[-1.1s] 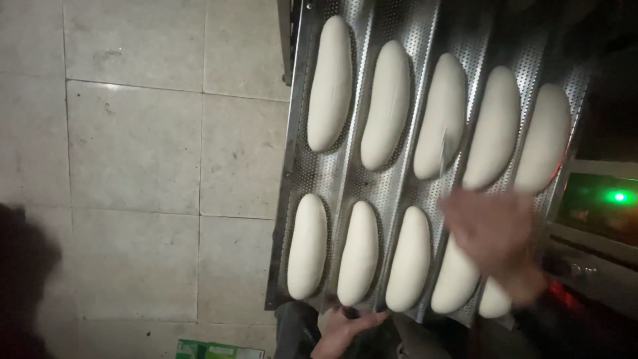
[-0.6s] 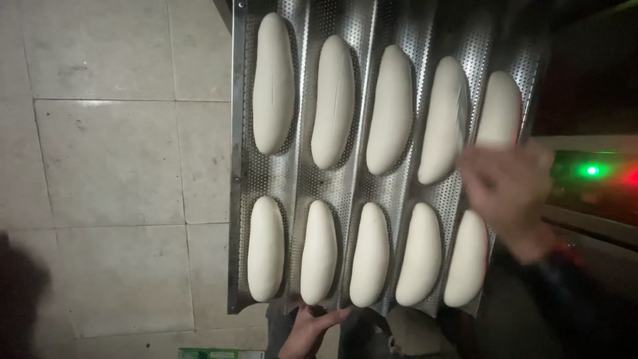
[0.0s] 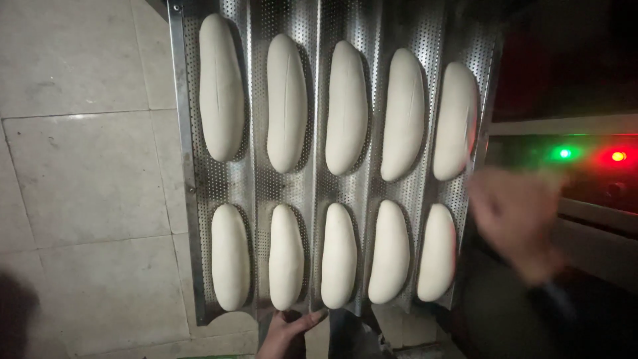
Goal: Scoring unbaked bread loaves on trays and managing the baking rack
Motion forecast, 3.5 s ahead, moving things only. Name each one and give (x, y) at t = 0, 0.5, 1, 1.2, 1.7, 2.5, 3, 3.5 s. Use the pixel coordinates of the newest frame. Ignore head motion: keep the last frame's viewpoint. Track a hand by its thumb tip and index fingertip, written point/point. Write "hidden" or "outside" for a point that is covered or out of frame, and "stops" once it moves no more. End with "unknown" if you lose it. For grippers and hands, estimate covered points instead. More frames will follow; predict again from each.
perforated metal baguette tray with dough loaves: (337, 162) (356, 85) (353, 94) stops
thin scoring blade: (468, 148) (317, 151) (255, 137) (299, 214) (330, 231) (446, 137) (468, 207) (473, 206)
left hand: (322, 313)/(319, 292) (346, 194)/(345, 190) (302, 234)/(311, 213) (292, 243)/(304, 233) (283, 249)/(288, 252) (296, 244)/(300, 252) (306, 237)/(311, 237) (301, 231)/(311, 230)
right hand: (474, 181)/(470, 186) (331, 174)/(336, 178) (263, 165)/(269, 166) (309, 237)/(315, 238) (349, 253)/(350, 255) (452, 165)/(456, 175) (481, 231)/(481, 243) (493, 229)/(488, 225)

